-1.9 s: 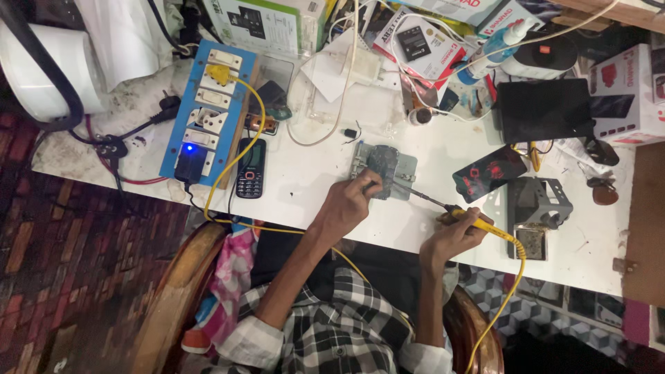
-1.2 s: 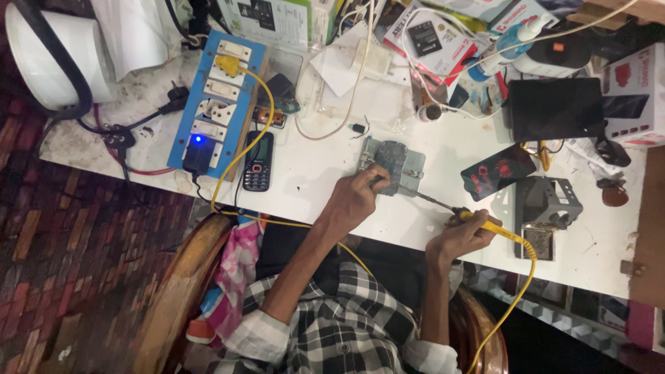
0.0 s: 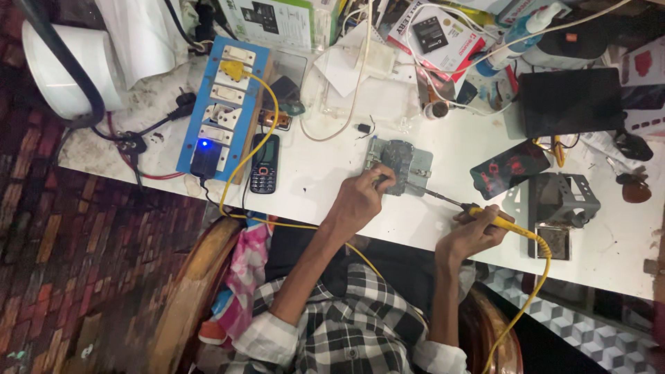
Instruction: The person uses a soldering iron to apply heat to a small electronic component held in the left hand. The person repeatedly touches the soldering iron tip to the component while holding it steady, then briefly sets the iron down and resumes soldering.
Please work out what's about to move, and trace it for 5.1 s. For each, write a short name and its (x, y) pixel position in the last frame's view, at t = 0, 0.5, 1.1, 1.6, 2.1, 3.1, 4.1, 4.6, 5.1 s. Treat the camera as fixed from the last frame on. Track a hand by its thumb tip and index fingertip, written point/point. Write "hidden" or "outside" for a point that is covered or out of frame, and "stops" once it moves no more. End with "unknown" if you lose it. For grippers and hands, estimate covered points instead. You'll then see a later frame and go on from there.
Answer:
small green-handled tool: (379, 181) (379, 180) (379, 181) (381, 180) (381, 179) (365, 173) (381, 182) (376, 175) (381, 186)

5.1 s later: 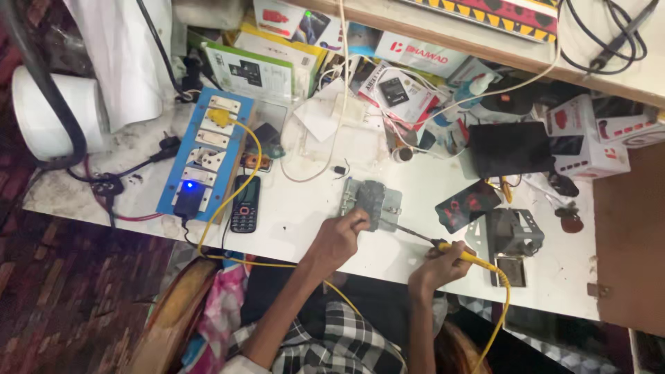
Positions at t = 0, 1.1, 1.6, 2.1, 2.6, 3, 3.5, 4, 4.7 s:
small green-handled tool: (356, 223) (351, 219) (351, 216) (350, 218) (351, 218) (352, 218) (346, 213) (349, 214) (351, 216)
left hand: (359, 224)/(365, 220) (357, 224)/(356, 219) (356, 221)/(355, 213) (358, 221)/(358, 215) (363, 223)/(361, 220) (359, 243)/(352, 232) (357, 217)/(358, 218) (351, 224)/(355, 222) (354, 223)/(356, 220)

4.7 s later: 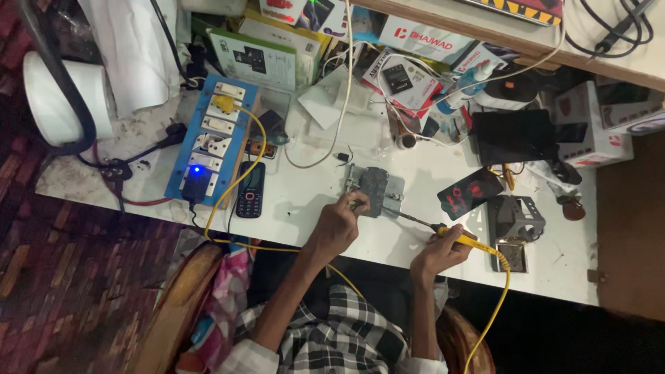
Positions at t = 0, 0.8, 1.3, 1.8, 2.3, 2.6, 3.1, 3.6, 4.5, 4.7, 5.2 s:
left hand: (356, 210)/(358, 207) (352, 206)/(360, 205) (360, 207)/(363, 201) (357, 213)/(361, 203) (363, 209)/(364, 203) (359, 201)/(346, 188) (359, 200)/(349, 191) (367, 209)/(369, 206) stops

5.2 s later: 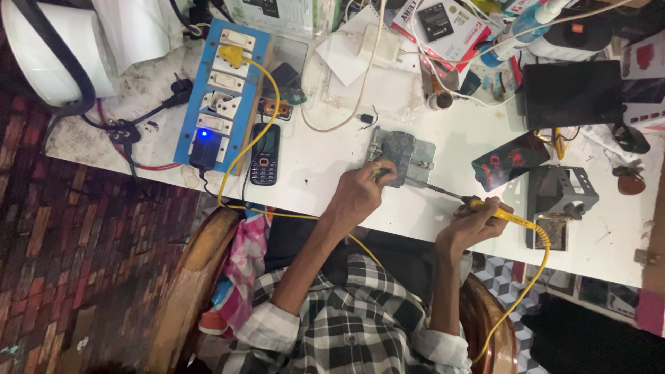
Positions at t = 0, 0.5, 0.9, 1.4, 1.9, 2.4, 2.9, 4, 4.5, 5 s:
right hand: (497, 202)/(490, 200) (495, 200)/(486, 202) (498, 204)/(489, 206) (499, 201)/(489, 204) (497, 195)/(487, 197) (498, 195)/(488, 197) (504, 198)/(495, 199) (505, 197)/(496, 198) (502, 196)/(493, 197) (510, 206)/(501, 204)

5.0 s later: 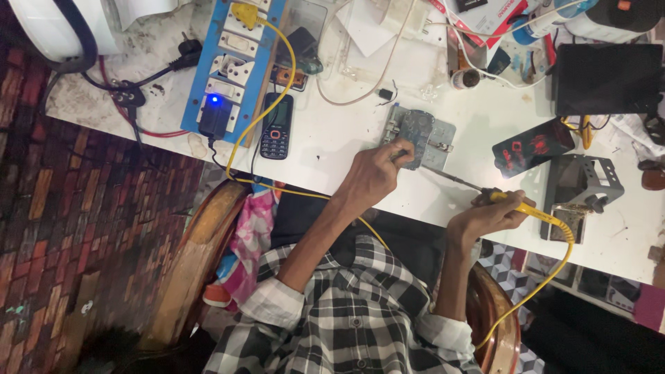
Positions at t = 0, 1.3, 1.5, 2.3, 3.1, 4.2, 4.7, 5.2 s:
yellow soldering iron: (501, 198) (497, 194) (498, 193) (496, 188) (492, 189) (489, 183) (485, 187) (483, 184)
small green-handled tool: (399, 155) (398, 157) (397, 156) (395, 156) (390, 156) (385, 129) stops
left hand: (406, 158)/(406, 152) (406, 158)/(405, 152) (406, 158)/(406, 150) (401, 159)/(400, 153) (397, 159)/(397, 158) (392, 133)/(389, 129) (393, 129)/(385, 113) (402, 129)/(391, 109)
right hand: (524, 195)/(514, 192) (519, 189)/(510, 189) (519, 187)/(507, 188) (517, 183)/(505, 183) (514, 186)/(500, 185) (508, 179)/(498, 176) (505, 180)/(496, 182) (501, 178)/(489, 182)

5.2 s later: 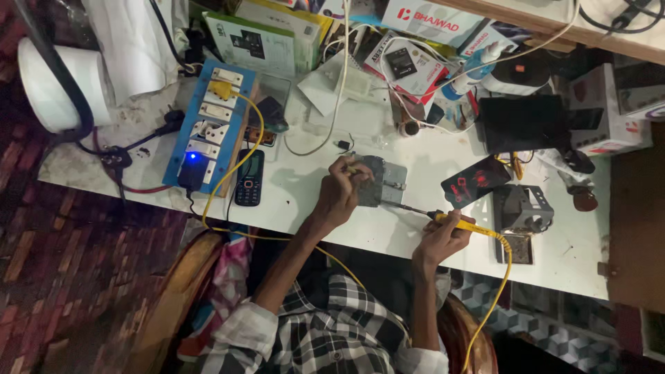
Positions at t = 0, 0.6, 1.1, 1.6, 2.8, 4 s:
small green-handled tool: (351, 171) (341, 163) (338, 163) (334, 163) (357, 182) (360, 186)
left hand: (364, 173)/(352, 158) (353, 161)/(340, 150) (351, 160)/(341, 146) (347, 160)/(334, 147) (363, 186)/(367, 182) (362, 186)/(364, 183)

